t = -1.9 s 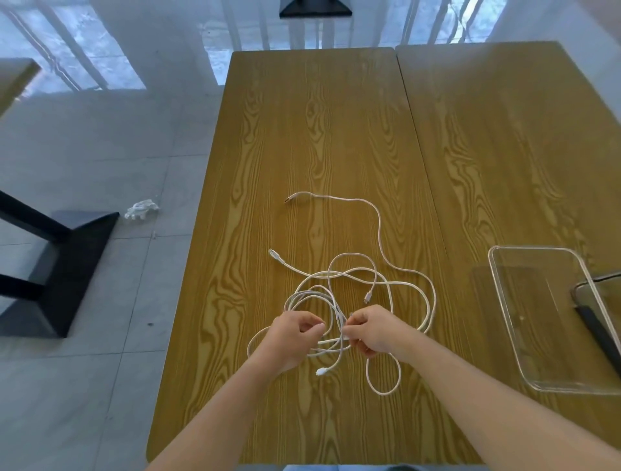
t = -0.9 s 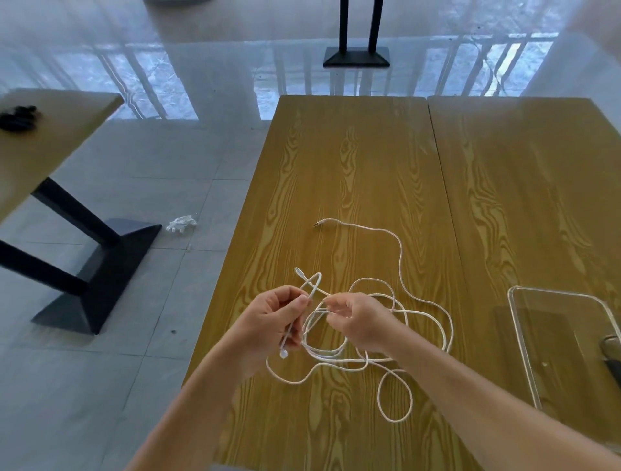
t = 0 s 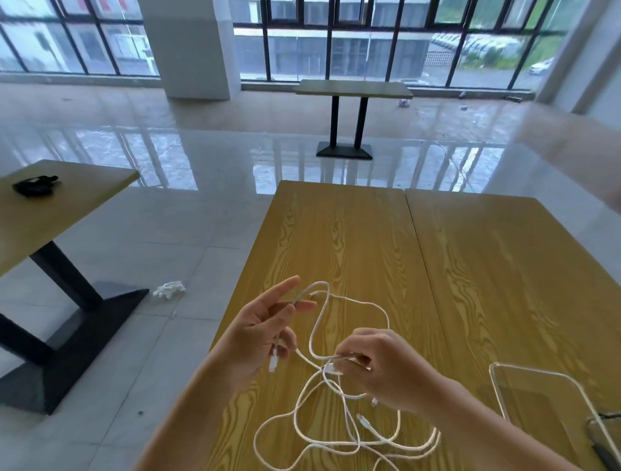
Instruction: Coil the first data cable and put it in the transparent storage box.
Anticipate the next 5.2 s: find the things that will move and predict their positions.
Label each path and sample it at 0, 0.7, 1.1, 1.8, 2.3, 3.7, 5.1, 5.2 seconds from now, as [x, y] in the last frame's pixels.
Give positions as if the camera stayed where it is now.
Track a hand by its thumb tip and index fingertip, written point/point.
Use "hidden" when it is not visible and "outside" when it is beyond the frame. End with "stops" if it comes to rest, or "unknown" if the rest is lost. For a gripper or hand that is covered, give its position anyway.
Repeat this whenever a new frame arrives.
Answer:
light grey data cable: [316, 340] [335, 338] [331, 336] [353, 318] [352, 326] [362, 308] [349, 312] [344, 302]
left hand: [294, 310]/[301, 282] [307, 308]/[324, 301] [313, 287]/[335, 308] [323, 283]/[337, 304] [327, 292]/[345, 300] [331, 290]/[346, 277] [241, 257]/[251, 246] [241, 260]/[251, 249]
right hand: [333, 358]/[330, 359] [345, 305]/[343, 317] [349, 301]/[345, 318] [373, 279]/[360, 283] [377, 297]/[371, 304] [387, 286]/[378, 278] [396, 334]/[390, 322] [395, 319]/[393, 320]

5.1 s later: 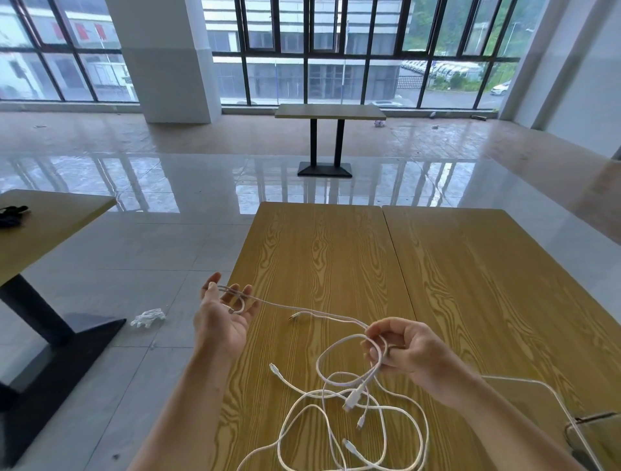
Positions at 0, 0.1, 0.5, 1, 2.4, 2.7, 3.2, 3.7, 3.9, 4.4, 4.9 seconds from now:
light grey data cable: [325, 335] [320, 325] [325, 341] [329, 331] [326, 327] [311, 355] [310, 364] [314, 352] [310, 340] [292, 333] [293, 333]
left hand: [217, 285]/[226, 273] [217, 288]/[227, 276] [226, 293]/[238, 288] [284, 310]/[306, 323] [283, 300]/[299, 304] [246, 297]/[250, 291] [230, 310]/[243, 312] [259, 320]/[274, 323] [283, 328]/[301, 336] [295, 324]/[308, 344] [298, 332]/[308, 334]
right hand: [371, 355]/[365, 342] [370, 339]/[367, 341] [370, 325]/[369, 358] [373, 280]/[363, 274] [378, 327]/[377, 326] [372, 340]/[365, 334] [366, 324]/[363, 318] [379, 283]/[375, 271] [389, 270]/[385, 255] [404, 291]/[398, 282] [401, 303]/[401, 303]

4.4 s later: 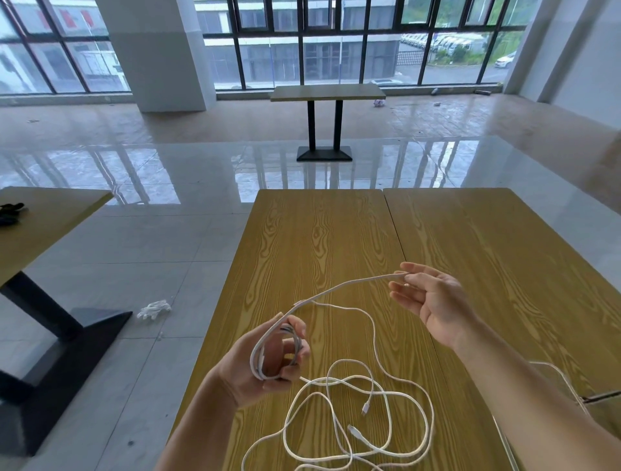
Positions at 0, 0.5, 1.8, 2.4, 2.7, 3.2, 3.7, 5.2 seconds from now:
light grey data cable: [291, 325] [292, 325] [293, 322] [293, 325] [292, 330] [299, 340] [307, 354] [320, 323]
left hand: [293, 318]/[307, 337] [295, 326]/[306, 327] [274, 311]/[287, 299] [273, 313]/[287, 304] [277, 314]/[288, 305] [296, 316]/[306, 312] [321, 324]/[334, 344] [317, 312]/[336, 294]
right hand: [406, 278]/[400, 269] [403, 290]/[403, 291] [392, 317]/[371, 312] [359, 315]/[352, 322] [353, 311]/[347, 306] [337, 314]/[330, 306] [332, 307]/[333, 306] [343, 316]/[342, 311]

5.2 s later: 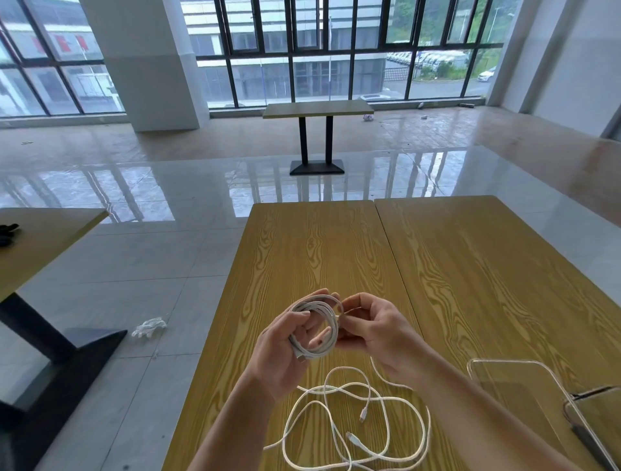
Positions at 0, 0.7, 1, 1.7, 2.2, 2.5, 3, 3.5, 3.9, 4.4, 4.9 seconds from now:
light grey data cable: [314, 327] [314, 328] [313, 328] [308, 329] [310, 329] [321, 334] [330, 330] [334, 337] [329, 351] [320, 385] [373, 392]
left hand: [310, 317]/[329, 299] [313, 323]/[323, 296] [310, 320]/[321, 302] [301, 325]/[314, 306] [302, 322]/[316, 308] [316, 323]/[328, 312] [301, 313]/[320, 312] [297, 327]/[306, 325] [299, 345]/[305, 340] [302, 389]/[303, 376] [359, 394]/[354, 381]
right hand: [336, 319]/[335, 315] [329, 327]/[328, 318] [336, 330]/[323, 320] [319, 350]/[314, 344] [323, 347]/[313, 349] [336, 325]/[342, 322] [342, 326]/[348, 320] [347, 333]/[352, 328] [341, 345]/[345, 340] [335, 380]/[339, 375] [392, 393]/[390, 385]

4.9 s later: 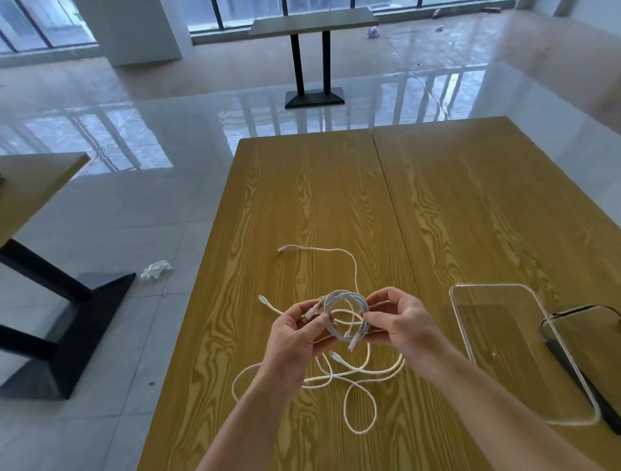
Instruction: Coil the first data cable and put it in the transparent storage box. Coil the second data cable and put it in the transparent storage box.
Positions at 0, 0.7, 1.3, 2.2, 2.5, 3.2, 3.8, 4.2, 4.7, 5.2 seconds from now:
light grey data cable: [344, 316] [428, 318] [484, 316] [502, 322] [499, 317] stops
left hand: [329, 317]/[327, 306] [422, 317]/[418, 309] [480, 309]/[478, 300] [492, 309]/[491, 307] [489, 309]/[489, 307] [483, 303]/[471, 305] [491, 302]/[495, 306] [494, 299]/[503, 305] [415, 296]/[424, 297] [319, 320]/[329, 317]
right hand: [364, 315]/[363, 309] [454, 322]/[450, 308] [509, 324]/[509, 318] [521, 335]/[517, 328] [518, 333]/[513, 325] [518, 331]/[512, 329] [534, 332]/[511, 329] [543, 332]/[518, 334] [523, 310]/[500, 308] [450, 304]/[431, 308]

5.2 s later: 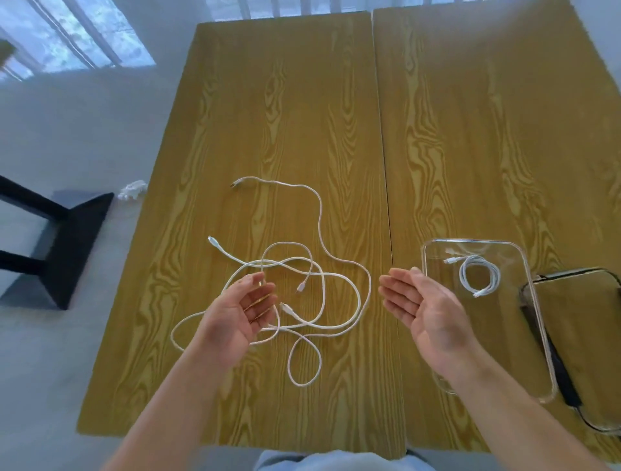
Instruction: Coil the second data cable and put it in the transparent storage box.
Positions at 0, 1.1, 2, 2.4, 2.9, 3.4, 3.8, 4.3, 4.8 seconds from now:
thick white data cable: [291, 282] [291, 282] [291, 282] [293, 276] [281, 272] [265, 256] [249, 245] [249, 231] [236, 230]
thin white data cable: [338, 259] [338, 259] [338, 259] [329, 258] [289, 298] [273, 322] [270, 327] [256, 343] [256, 343]
left hand: [253, 281]/[266, 277] [215, 286]/[223, 286] [274, 259]/[281, 250] [265, 249]/[271, 249] [237, 262]/[243, 267] [229, 289]/[235, 292] [238, 311]/[244, 310] [228, 284]/[236, 281] [227, 251]/[226, 269]
right hand: [411, 271]/[389, 273] [322, 283]/[312, 290] [343, 293]/[341, 282] [349, 282]/[352, 271] [340, 267]/[335, 268] [335, 215]/[323, 219] [326, 178]/[313, 181] [272, 168]/[258, 174] [243, 150]/[234, 136]

